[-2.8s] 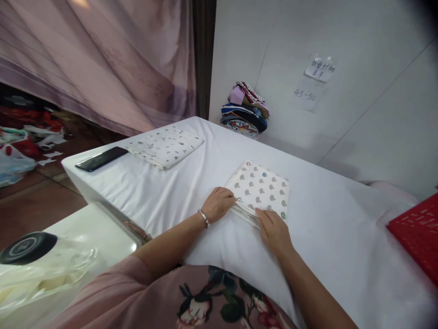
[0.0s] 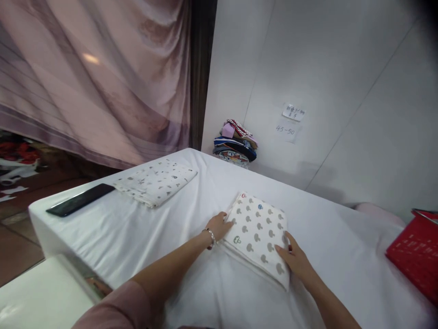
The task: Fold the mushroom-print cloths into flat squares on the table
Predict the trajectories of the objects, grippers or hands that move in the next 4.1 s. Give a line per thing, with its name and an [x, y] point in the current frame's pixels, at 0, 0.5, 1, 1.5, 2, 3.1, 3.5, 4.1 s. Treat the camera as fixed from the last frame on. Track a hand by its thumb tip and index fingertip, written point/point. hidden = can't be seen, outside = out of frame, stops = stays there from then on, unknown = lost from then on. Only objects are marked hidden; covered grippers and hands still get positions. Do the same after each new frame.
folded white mushroom-print cloth: [257, 234] [274, 237] [282, 234] [286, 227] stops
left hand: [231, 222]/[228, 217] [243, 232]/[243, 229] [249, 212]/[248, 210] [258, 222]/[262, 220] [257, 228]/[260, 221] [254, 222]/[257, 222] [254, 222]/[256, 223] [258, 216]/[254, 211]
right hand: [281, 244]/[285, 232] [300, 231]/[302, 222] unknown

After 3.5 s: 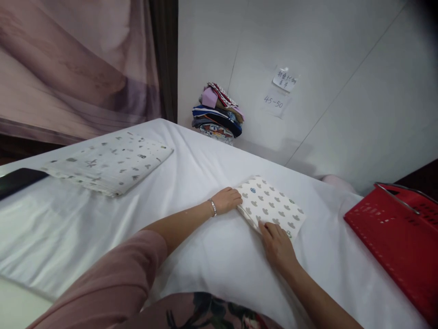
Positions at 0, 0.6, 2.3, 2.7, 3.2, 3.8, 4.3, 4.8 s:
folded white mushroom-print cloth: [270, 207] [270, 206] hidden [269, 215] stops
left hand: [239, 203]/[241, 204] [243, 197]/[239, 192] unknown

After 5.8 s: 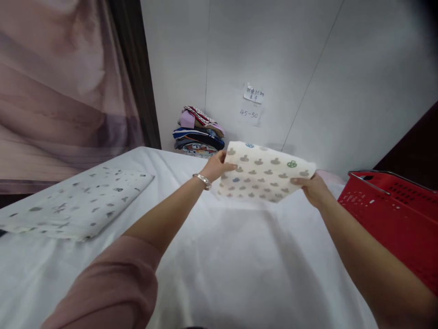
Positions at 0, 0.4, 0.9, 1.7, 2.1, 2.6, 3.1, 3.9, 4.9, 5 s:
folded white mushroom-print cloth: [263, 172] [239, 224] [238, 226] [239, 228] [238, 227] [238, 226] [237, 226] [237, 227] [239, 230] [240, 229]
left hand: [237, 169]/[233, 158] [207, 231]/[215, 230] [207, 204]/[205, 202] [217, 192]/[212, 194] [216, 191]/[211, 194] [214, 191]/[211, 194] [215, 192]/[212, 195] [225, 195]/[223, 197] [226, 198]/[223, 199] [225, 199]/[225, 195]
right hand: [292, 180]/[292, 169] [274, 243]/[270, 229] [263, 223]/[258, 215] [261, 196]/[261, 202] [260, 197]/[261, 201] [261, 197]/[261, 202] [246, 200]/[247, 192] [245, 202]/[245, 196] [250, 205]/[248, 200] [251, 205]/[248, 198]

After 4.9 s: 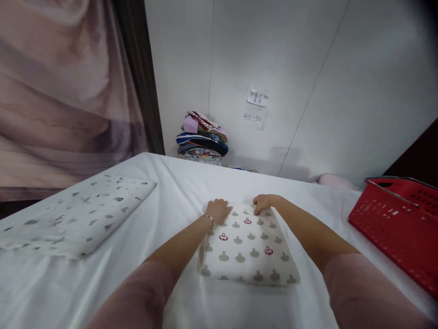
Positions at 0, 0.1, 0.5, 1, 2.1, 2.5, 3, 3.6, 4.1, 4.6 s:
folded white mushroom-print cloth: [246, 243] [247, 242] [247, 243] [248, 199] [240, 227] stops
left hand: [231, 207]/[228, 207] [230, 208]/[229, 204] [224, 208]/[229, 205] [219, 213]/[229, 209] [229, 248]/[232, 249] [227, 253]/[230, 255] [220, 253]/[225, 253] [225, 245]/[227, 242] [235, 248]/[237, 232] [232, 221]/[229, 208]
right hand: [257, 215]/[254, 209] [258, 215]/[255, 207] [269, 216]/[263, 207] [275, 216]/[262, 204] [263, 252]/[257, 254] [263, 258]/[256, 257] [262, 260]/[255, 257] [262, 260]/[255, 258] [246, 232]/[241, 229] [234, 232]/[235, 217]

